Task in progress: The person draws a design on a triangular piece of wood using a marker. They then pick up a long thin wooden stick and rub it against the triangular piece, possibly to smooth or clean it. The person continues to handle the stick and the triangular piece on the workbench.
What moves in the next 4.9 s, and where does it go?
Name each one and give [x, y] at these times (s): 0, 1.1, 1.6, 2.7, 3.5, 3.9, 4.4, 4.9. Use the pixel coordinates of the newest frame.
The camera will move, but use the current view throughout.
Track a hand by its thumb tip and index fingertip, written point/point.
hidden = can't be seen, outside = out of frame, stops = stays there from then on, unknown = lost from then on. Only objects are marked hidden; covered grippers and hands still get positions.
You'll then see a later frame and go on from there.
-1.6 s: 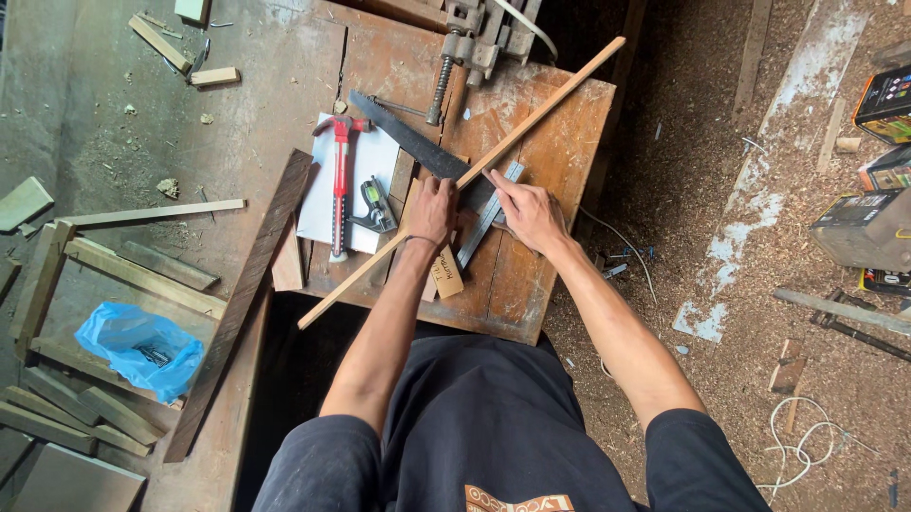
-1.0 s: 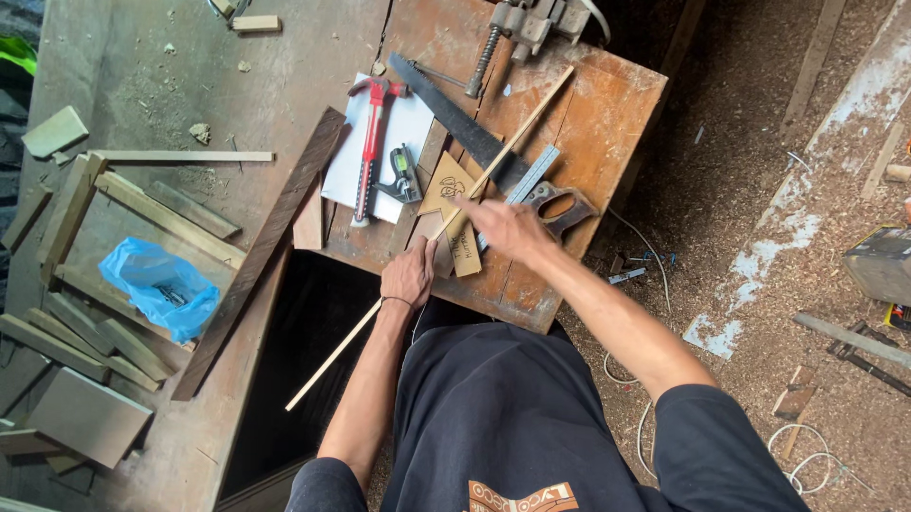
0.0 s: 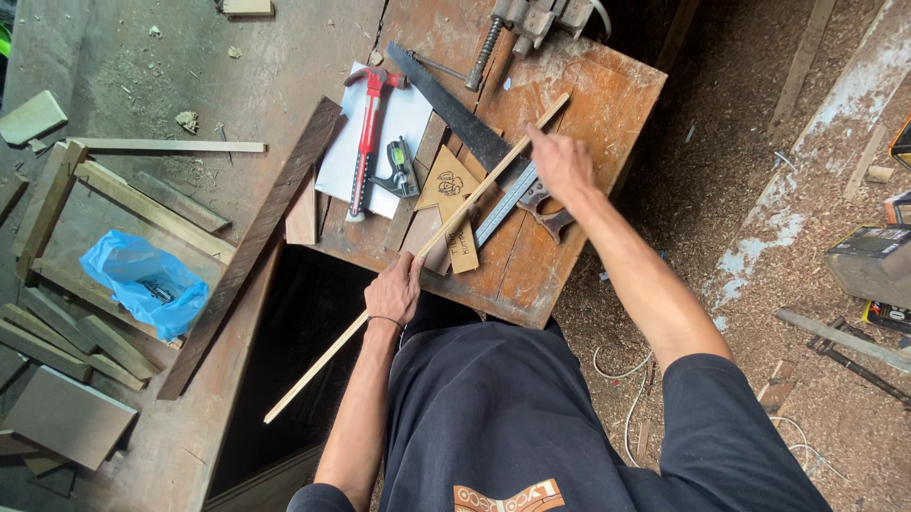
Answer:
long thin wooden stick: [419, 257] [393, 254] [391, 251] [388, 214] [416, 231] [421, 233] [442, 223] [451, 220]
left hand: [420, 259]/[410, 268] [395, 253]/[395, 262] [389, 248]/[390, 261] [383, 235]/[365, 246] [408, 253]/[385, 259] [421, 252]/[395, 253] [436, 238]/[419, 240] [443, 236]/[430, 235]
right hand: [525, 159]/[509, 139] [510, 161]/[507, 150] [533, 143]/[524, 118] [451, 186]/[434, 158] [530, 143]/[531, 111] [589, 121]/[584, 115] [587, 135]/[579, 128] [577, 138]/[572, 147]

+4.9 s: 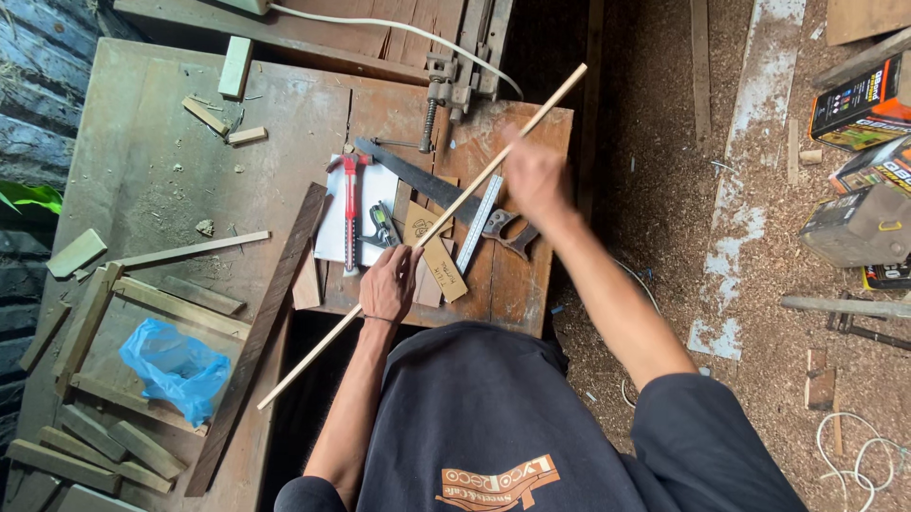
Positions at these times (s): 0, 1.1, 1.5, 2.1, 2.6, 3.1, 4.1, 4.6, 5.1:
long thin wooden stick: [424, 238] [418, 262] [439, 232] [437, 215] [445, 188] [487, 164] [547, 143] [537, 137] [475, 141]
small piece of sandpaper: hidden [584, 100] [537, 128] [470, 168] [418, 199] [389, 225] [481, 156] [531, 119] hidden
left hand: [420, 251]/[411, 255] [417, 271]/[405, 273] [429, 253]/[417, 260] [426, 239]/[414, 245] [427, 230]/[419, 227] [433, 263]/[423, 261] [413, 270]/[405, 273] [419, 264]/[416, 261] [430, 258]/[425, 273]
right hand: [501, 151]/[501, 160] [584, 119]/[580, 99] [500, 181]/[487, 165] [495, 159]/[482, 144] [435, 220]/[425, 201] [484, 167]/[474, 153] [535, 146]/[525, 133] [528, 135]/[518, 127] [466, 186]/[453, 169]

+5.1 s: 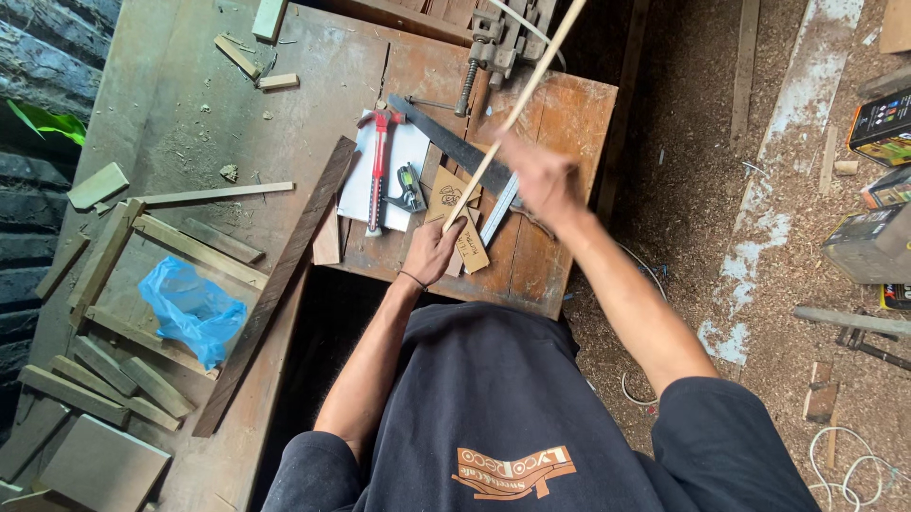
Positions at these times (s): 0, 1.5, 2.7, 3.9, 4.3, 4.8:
long thin wooden stick: [521, 102] [544, 102] [547, 95] [538, 70] [578, 88] [568, 90]
left hand: [461, 222]/[452, 237] [415, 203]/[443, 236] [440, 215]/[446, 224] [457, 202]/[450, 223] [444, 224]/[431, 254] [448, 213]/[454, 226]
right hand: [508, 148]/[497, 129] [479, 190]/[465, 170] [479, 194]/[461, 172] [454, 196]/[443, 176] [564, 100]/[560, 74] [551, 119]/[546, 117]

